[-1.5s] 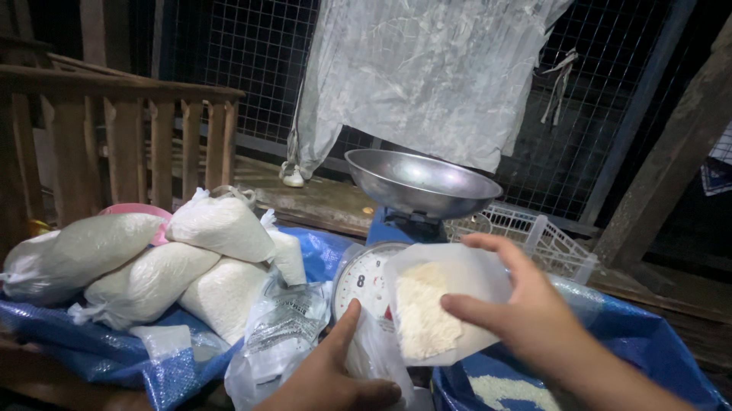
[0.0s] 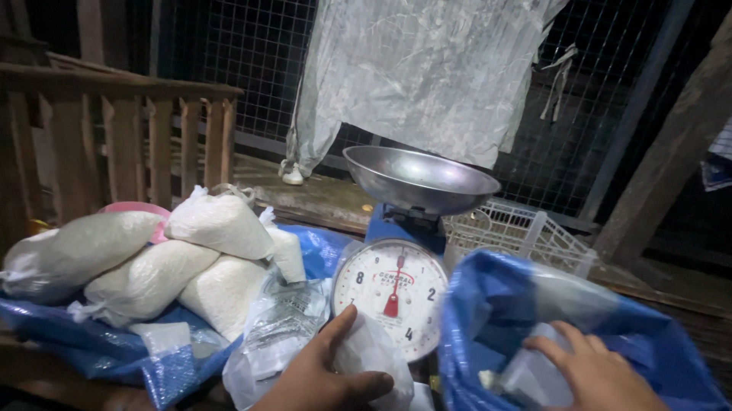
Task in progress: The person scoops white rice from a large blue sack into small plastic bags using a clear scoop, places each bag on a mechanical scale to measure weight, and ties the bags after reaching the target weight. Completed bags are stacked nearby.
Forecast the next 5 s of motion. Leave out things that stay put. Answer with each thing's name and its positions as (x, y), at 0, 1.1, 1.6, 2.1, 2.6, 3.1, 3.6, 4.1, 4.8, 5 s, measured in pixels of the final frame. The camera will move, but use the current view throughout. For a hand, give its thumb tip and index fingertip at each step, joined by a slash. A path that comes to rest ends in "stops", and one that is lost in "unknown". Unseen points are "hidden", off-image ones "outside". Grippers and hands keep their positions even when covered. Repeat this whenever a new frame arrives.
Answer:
clear plastic scoop container: (535, 371) hidden (531, 385) (515, 359) (444, 306) (396, 299) (506, 312) (548, 339) (548, 352) (552, 349)
small translucent plastic bag of rice: (375, 363) (374, 367) (375, 363) (376, 366) (372, 365) (371, 371) (386, 364) (446, 284) (473, 160) (476, 134)
large blue woven sack: (572, 337) (627, 348) (589, 338) (579, 335) stops
left hand: (386, 384)/(351, 315) (386, 392)/(357, 327) (387, 392)/(357, 327) (382, 395)/(355, 324) (379, 393)/(346, 317) (373, 396)/(353, 315) (380, 339)/(380, 303) (437, 146)/(451, 162) (495, 26)/(496, 42) (497, 4)/(495, 27)
right hand: outside/(530, 344) (626, 396)/(633, 364) (537, 387)/(542, 369) (547, 334)/(554, 359) (444, 306)/(463, 252) (393, 358)/(399, 270) (521, 303)/(547, 279) (568, 319)/(600, 319) (570, 333)/(602, 331) (572, 335)/(602, 332)

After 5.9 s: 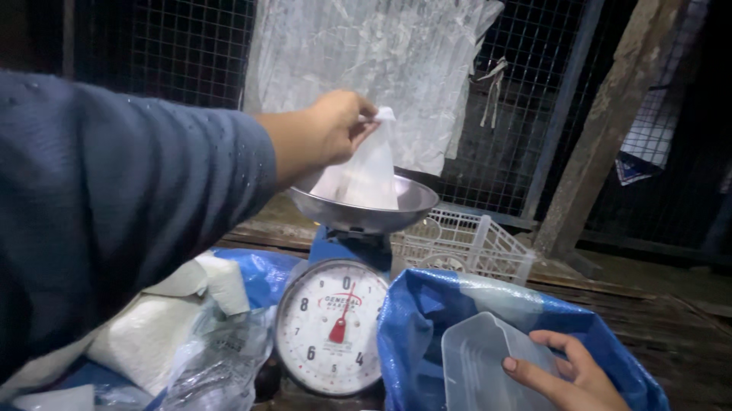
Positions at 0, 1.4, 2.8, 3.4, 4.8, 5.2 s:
clear plastic scoop container: (494, 365) (592, 337) (498, 407) outside (481, 404) (492, 374)
large blue woven sack: (515, 340) (582, 296) (529, 334) (549, 351) (548, 349) (535, 340)
left hand: (373, 109)/(371, 109) (460, 274)/(462, 249) (441, 409)/(410, 383) outside/(396, 399) outside/(399, 394) outside/(381, 392)
right hand: (509, 356)/(537, 341) (583, 310)/(631, 277) outside/(497, 357) outside/(530, 375) (489, 386)/(486, 375) (520, 341)/(511, 353)

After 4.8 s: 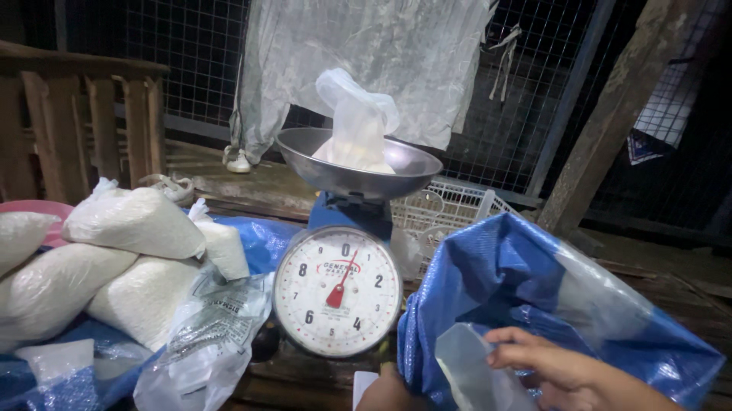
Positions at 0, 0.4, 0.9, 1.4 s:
clear plastic scoop container: (478, 371) (491, 342) (506, 197) (464, 83)
small translucent plastic bag of rice: (356, 131) (356, 131) (356, 131) (359, 146)
large blue woven sack: (549, 320) (537, 310) (543, 317) (543, 317)
left hand: (429, 400)/(397, 361) (428, 385)/(379, 358) (326, 194)/(315, 192) (376, 89)/(370, 101)
right hand: (488, 353)/(485, 343) (523, 310)/(511, 323) (542, 161)/(529, 184) (480, 44)/(500, 55)

